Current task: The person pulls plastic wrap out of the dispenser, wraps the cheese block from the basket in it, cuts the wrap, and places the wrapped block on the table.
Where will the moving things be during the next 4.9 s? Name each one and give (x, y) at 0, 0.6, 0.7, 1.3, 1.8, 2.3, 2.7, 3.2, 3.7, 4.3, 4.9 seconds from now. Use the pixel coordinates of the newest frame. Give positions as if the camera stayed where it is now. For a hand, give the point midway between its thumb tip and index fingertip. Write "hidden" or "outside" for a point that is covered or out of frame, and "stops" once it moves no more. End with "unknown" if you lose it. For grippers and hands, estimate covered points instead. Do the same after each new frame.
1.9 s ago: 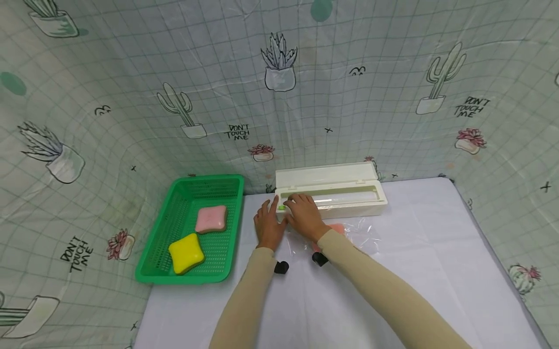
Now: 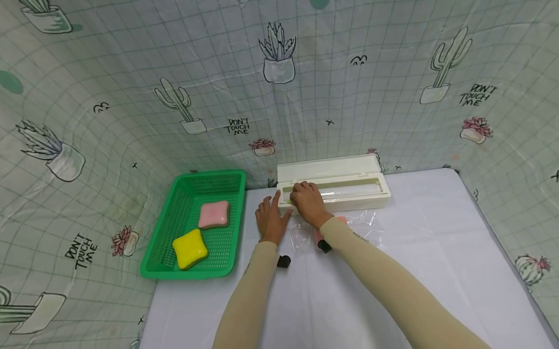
green slide cutter of the wrap dispenser: (293, 202) (296, 202) (302, 201) (321, 199) (329, 199) (332, 198) (333, 199) (337, 198) (349, 196) (363, 195) (377, 194)
right hand: (293, 200) (297, 199) (302, 199) (322, 198) (330, 198) (332, 198) (334, 197) (337, 197) (352, 196) (366, 194) (383, 192)

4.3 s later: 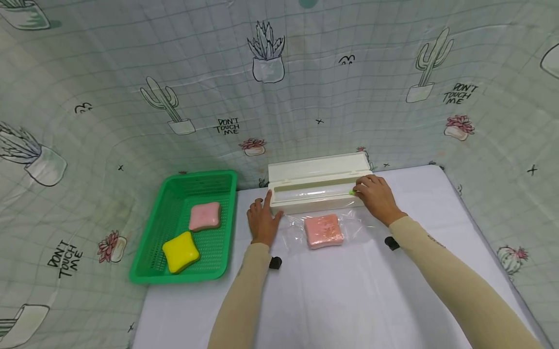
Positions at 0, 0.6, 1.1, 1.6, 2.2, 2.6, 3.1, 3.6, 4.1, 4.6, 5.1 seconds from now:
green slide cutter of the wrap dispenser: (353, 193) (367, 191) (375, 190) stops
left hand: (280, 199) (279, 200) (278, 200) (281, 203) (289, 222) (291, 227) (291, 227) (294, 233) (291, 232) (291, 237) (294, 228)
right hand: (356, 192) (372, 190) (379, 190) (365, 194) (349, 208) (351, 213) (355, 216) (337, 210) (339, 214) (349, 220) (350, 216)

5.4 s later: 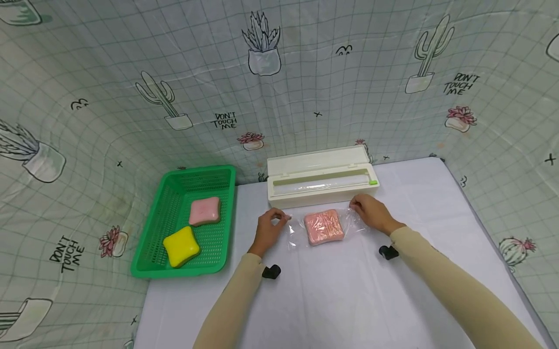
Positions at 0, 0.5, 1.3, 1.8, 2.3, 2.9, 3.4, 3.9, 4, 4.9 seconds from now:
left hand: (290, 216) (287, 214) (298, 232) (303, 224) (349, 252) (339, 253) (335, 244) (322, 233) (322, 233) (323, 237)
right hand: (352, 206) (353, 215) (364, 224) (366, 227) (360, 239) (356, 248) (338, 232) (336, 227) (337, 226) (333, 234)

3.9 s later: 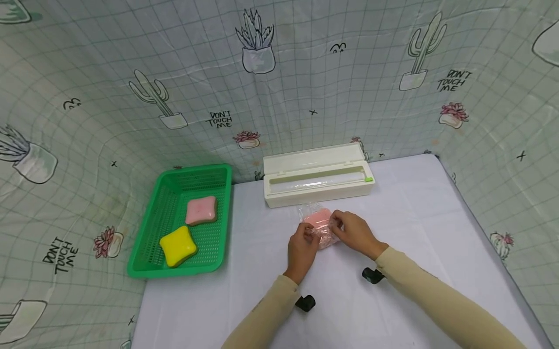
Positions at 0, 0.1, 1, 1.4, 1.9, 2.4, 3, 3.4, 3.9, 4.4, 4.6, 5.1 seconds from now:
pink cheese block: (321, 228) (322, 228) (322, 230) (323, 230) (324, 231) (324, 233) (327, 236) (327, 234) (328, 235) stops
clear plastic wrap sheet: (320, 226) (320, 226) (320, 227) (321, 227) (321, 227) (323, 231) (327, 235) (327, 234) (328, 235) stops
left hand: (318, 231) (319, 230) (320, 235) (308, 218) (305, 211) (311, 217) (320, 227) (323, 236) (324, 236) (333, 241) (336, 244) (322, 225)
right hand: (332, 225) (333, 223) (329, 231) (327, 210) (320, 205) (326, 210) (332, 224) (332, 233) (333, 232) (342, 226) (340, 228) (337, 221)

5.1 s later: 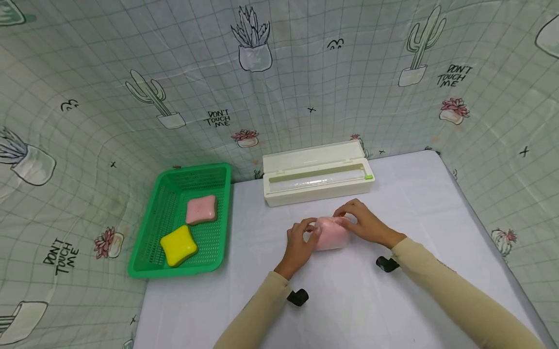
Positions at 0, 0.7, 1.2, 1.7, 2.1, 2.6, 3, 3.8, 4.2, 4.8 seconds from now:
pink cheese block: (331, 233) (329, 238) (337, 234) (382, 220) (402, 211) stops
clear plastic wrap sheet: (331, 233) (329, 238) (337, 234) (381, 220) (402, 211) stops
left hand: (322, 224) (322, 235) (330, 234) (371, 221) (389, 213) (395, 210) (377, 213) (306, 205) (283, 192) (284, 190)
right hand: (337, 219) (334, 230) (345, 230) (390, 218) (409, 208) (416, 206) (409, 204) (360, 192) (350, 183) (350, 182)

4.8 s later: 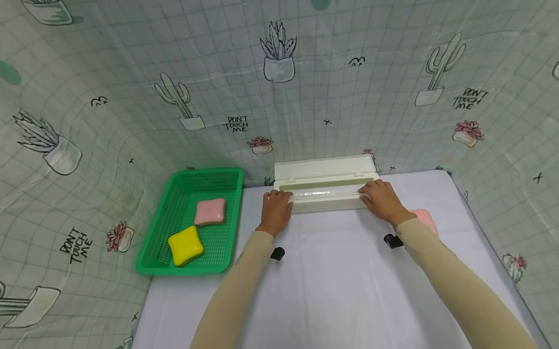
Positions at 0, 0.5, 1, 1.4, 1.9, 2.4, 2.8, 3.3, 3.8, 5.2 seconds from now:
clear plastic wrap sheet: (325, 194) (325, 192) (324, 192) (325, 191) (328, 190) (328, 188) (327, 186) (327, 183) (327, 179) (326, 167)
left hand: (295, 198) (294, 196) (292, 194) (290, 193) (290, 191) (289, 188) (286, 187) (282, 180) (278, 172) (269, 154)
right hand: (361, 195) (361, 190) (362, 188) (366, 185) (372, 183) (372, 179) (374, 175) (377, 169) (380, 161) (388, 137)

